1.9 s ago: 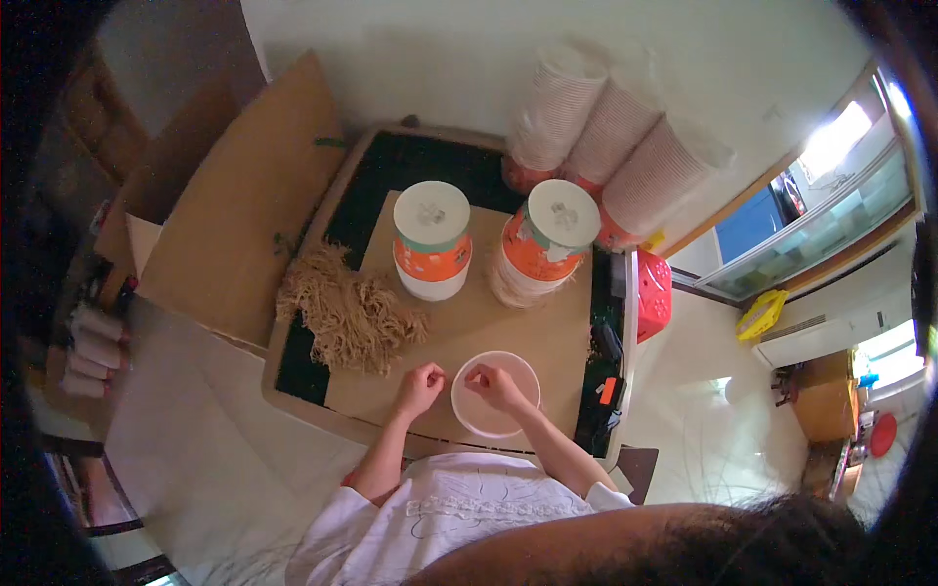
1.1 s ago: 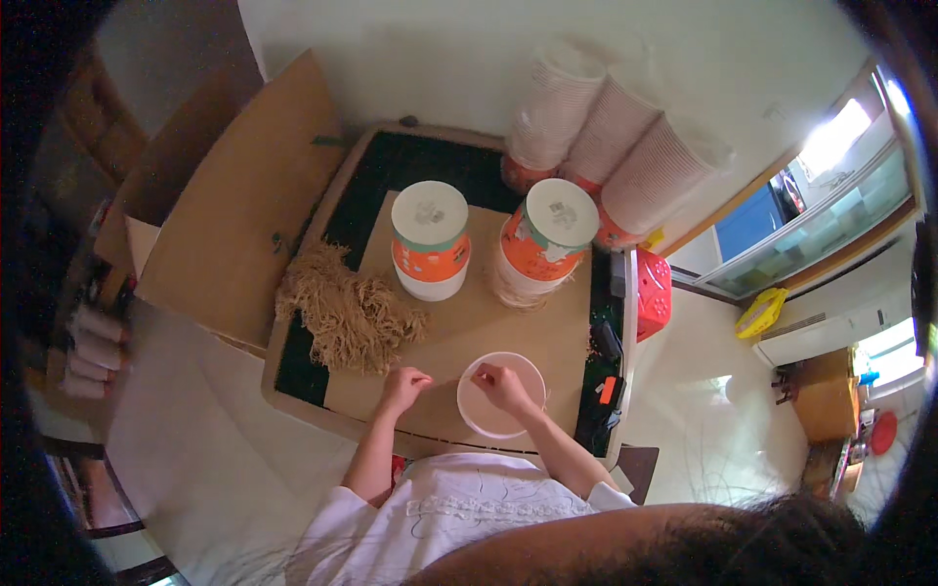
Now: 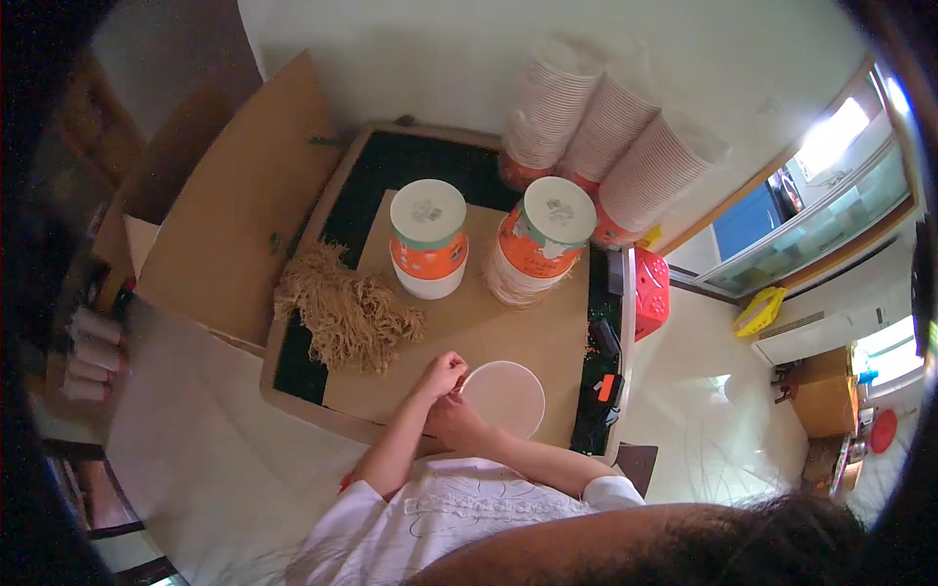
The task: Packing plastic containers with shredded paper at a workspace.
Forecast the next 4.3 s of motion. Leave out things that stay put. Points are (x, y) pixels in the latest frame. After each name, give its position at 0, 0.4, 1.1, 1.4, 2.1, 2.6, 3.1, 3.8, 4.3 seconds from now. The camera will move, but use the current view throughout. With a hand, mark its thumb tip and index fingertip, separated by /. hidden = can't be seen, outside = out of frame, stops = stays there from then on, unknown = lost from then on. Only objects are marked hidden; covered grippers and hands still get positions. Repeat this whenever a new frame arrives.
orange printed paper bucket: (501, 400) (507, 403) (494, 418) stops
left hand: (465, 364)/(464, 365) (477, 364)/(473, 364) (490, 353)/(489, 358) (493, 365)/(492, 366) (496, 365)/(493, 367) (493, 365)/(489, 367) (484, 366)/(480, 367) (472, 377)/(477, 372) (487, 374)/(484, 370)
right hand: (434, 431)/(423, 421) (468, 411)/(473, 408) (497, 359)/(497, 361) (499, 351)/(497, 357) (498, 353)/(501, 366) (505, 355)/(505, 358) (498, 363)/(501, 362) (495, 365)/(496, 362) (493, 369)/(493, 369)

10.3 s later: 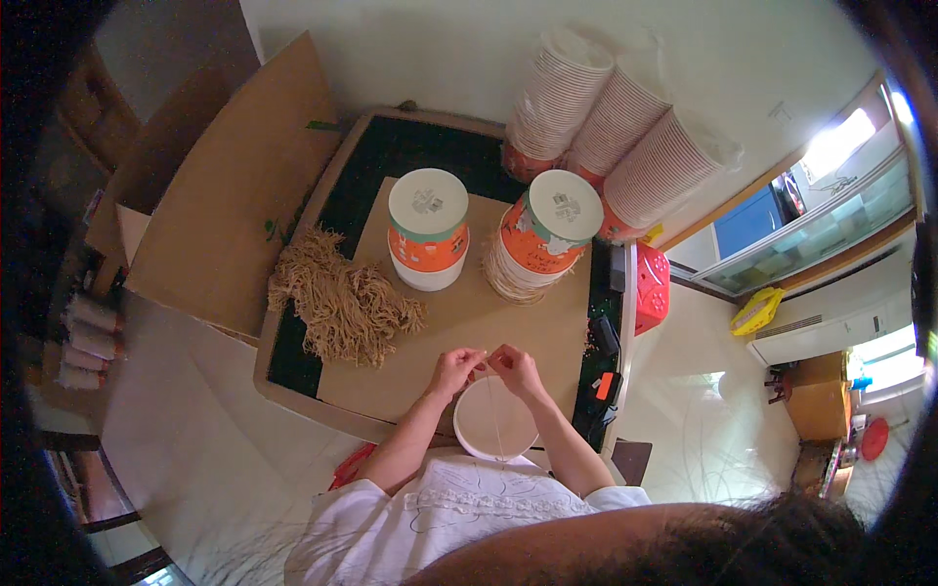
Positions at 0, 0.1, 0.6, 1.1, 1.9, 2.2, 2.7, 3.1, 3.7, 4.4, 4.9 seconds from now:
piece of brown twine: (491, 384) (491, 384) (491, 382) (491, 377) (491, 368) (490, 363) (492, 372) (490, 363) (492, 369) stops
right hand: (494, 361)/(494, 360) (493, 360)/(494, 359) (493, 358)/(494, 360) (497, 355)/(494, 358) (498, 361)/(496, 362) (503, 363)/(501, 365) (502, 365)/(498, 369) (497, 356)/(493, 363) (501, 373)/(497, 379) (498, 365)/(494, 370) (504, 376)/(503, 381)

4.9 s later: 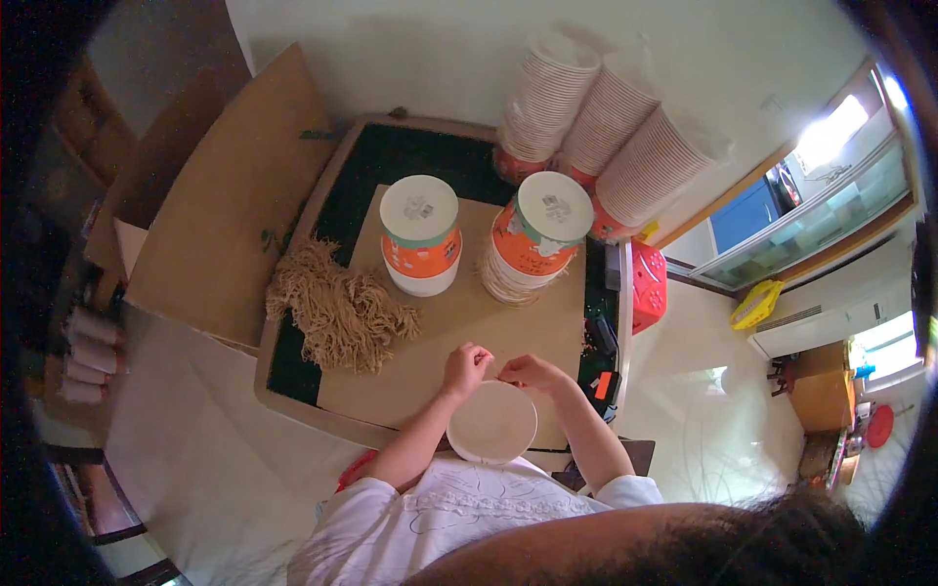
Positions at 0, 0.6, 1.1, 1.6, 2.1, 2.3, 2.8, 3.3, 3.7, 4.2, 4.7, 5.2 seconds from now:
orange printed paper bucket: (491, 420) (493, 420) (493, 408) (486, 412) (511, 392) (548, 343) (603, 253) (575, 192) (549, 203) (539, 213) stops
piece of brown twine: (494, 374) (496, 370) (509, 371) (524, 372) (543, 373) hidden hidden hidden hidden hidden hidden hidden
left hand: (490, 358)/(486, 359) (494, 358)/(489, 358) (477, 370)/(475, 366) (480, 380)/(478, 373) (501, 396)/(514, 380) (494, 386)/(500, 356) (481, 363)/(479, 342) (489, 343)/(489, 330) (493, 333)/(494, 320) (495, 327)/(496, 315) (494, 331)/(496, 319) (491, 345)/(493, 335)
right hand: (502, 378)/(501, 383) (501, 376)/(500, 382) (534, 382)/(533, 387) (517, 394)/(516, 392) (561, 382)/(555, 343) (599, 366)/(609, 324) (675, 302)/(691, 276) (646, 235)/(640, 201) (621, 239)/(607, 210) (606, 247)/(589, 220) (596, 253)/(582, 229) (564, 297)/(565, 271)

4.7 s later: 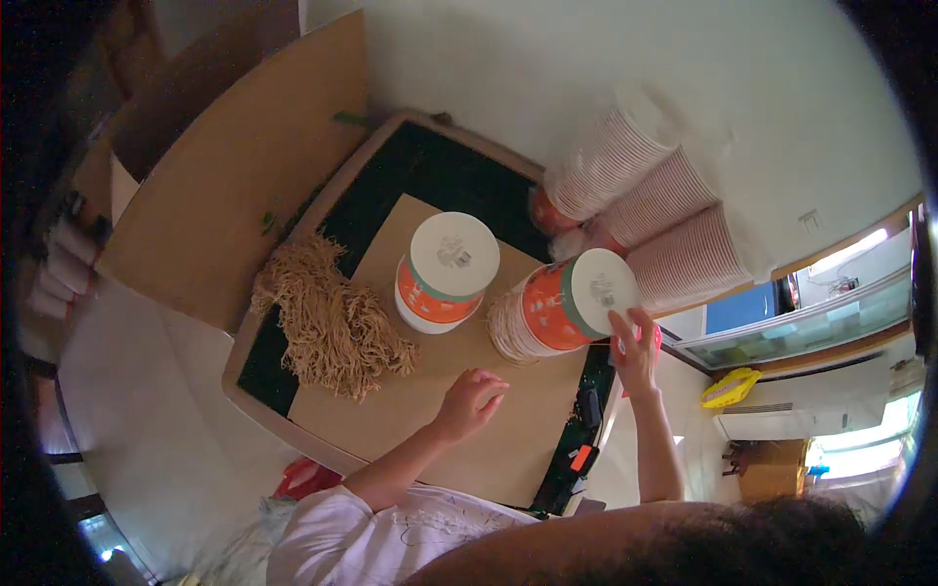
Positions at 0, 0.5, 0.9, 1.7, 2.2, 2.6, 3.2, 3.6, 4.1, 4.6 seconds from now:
orange printed paper bucket: (447, 267) (447, 267) (447, 267) (442, 263) (432, 260) (440, 258) (439, 249) (440, 392) (486, 412) (492, 415)
left hand: (499, 398)/(504, 387) (491, 410)/(496, 401) (414, 329)/(413, 327) (391, 273)/(392, 277) (385, 273)/(388, 277) (388, 277)/(387, 279) (385, 260)/(386, 260) (372, 328)/(368, 315) (335, 343)/(331, 339) (370, 381)/(370, 382)
right hand: (619, 342)/(616, 317) (573, 375)/(585, 354) (517, 367)/(520, 353) (471, 310)/(468, 315) (465, 311)/(465, 310) (472, 303)/(472, 307) (487, 293)/(483, 295) (505, 418)/(504, 412) (506, 456)/(506, 451) (503, 470)/(502, 460)

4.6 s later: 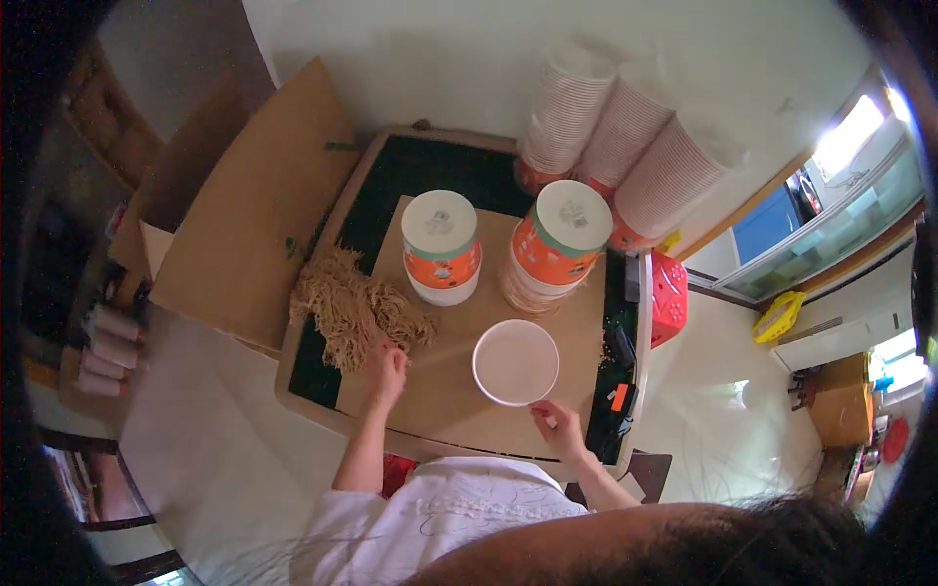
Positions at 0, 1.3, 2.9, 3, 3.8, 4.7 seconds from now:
orange printed paper bucket: (516, 362) (515, 371) (508, 411) (508, 411) (519, 411) (520, 411)
piece of brown twine: (390, 337) (518, 382) (507, 400) (507, 400) (492, 391) (493, 388)
left hand: (404, 355)/(403, 355) (520, 334)/(519, 332) (493, 377)/(493, 371) (492, 374)/(493, 366) (484, 376)/(494, 369) (486, 375)/(486, 376)
right hand: (536, 414)/(533, 404) (624, 370)/(614, 377) (504, 388)/(501, 390) (504, 386)/(500, 388) (501, 384)/(497, 384) (492, 402)/(495, 396)

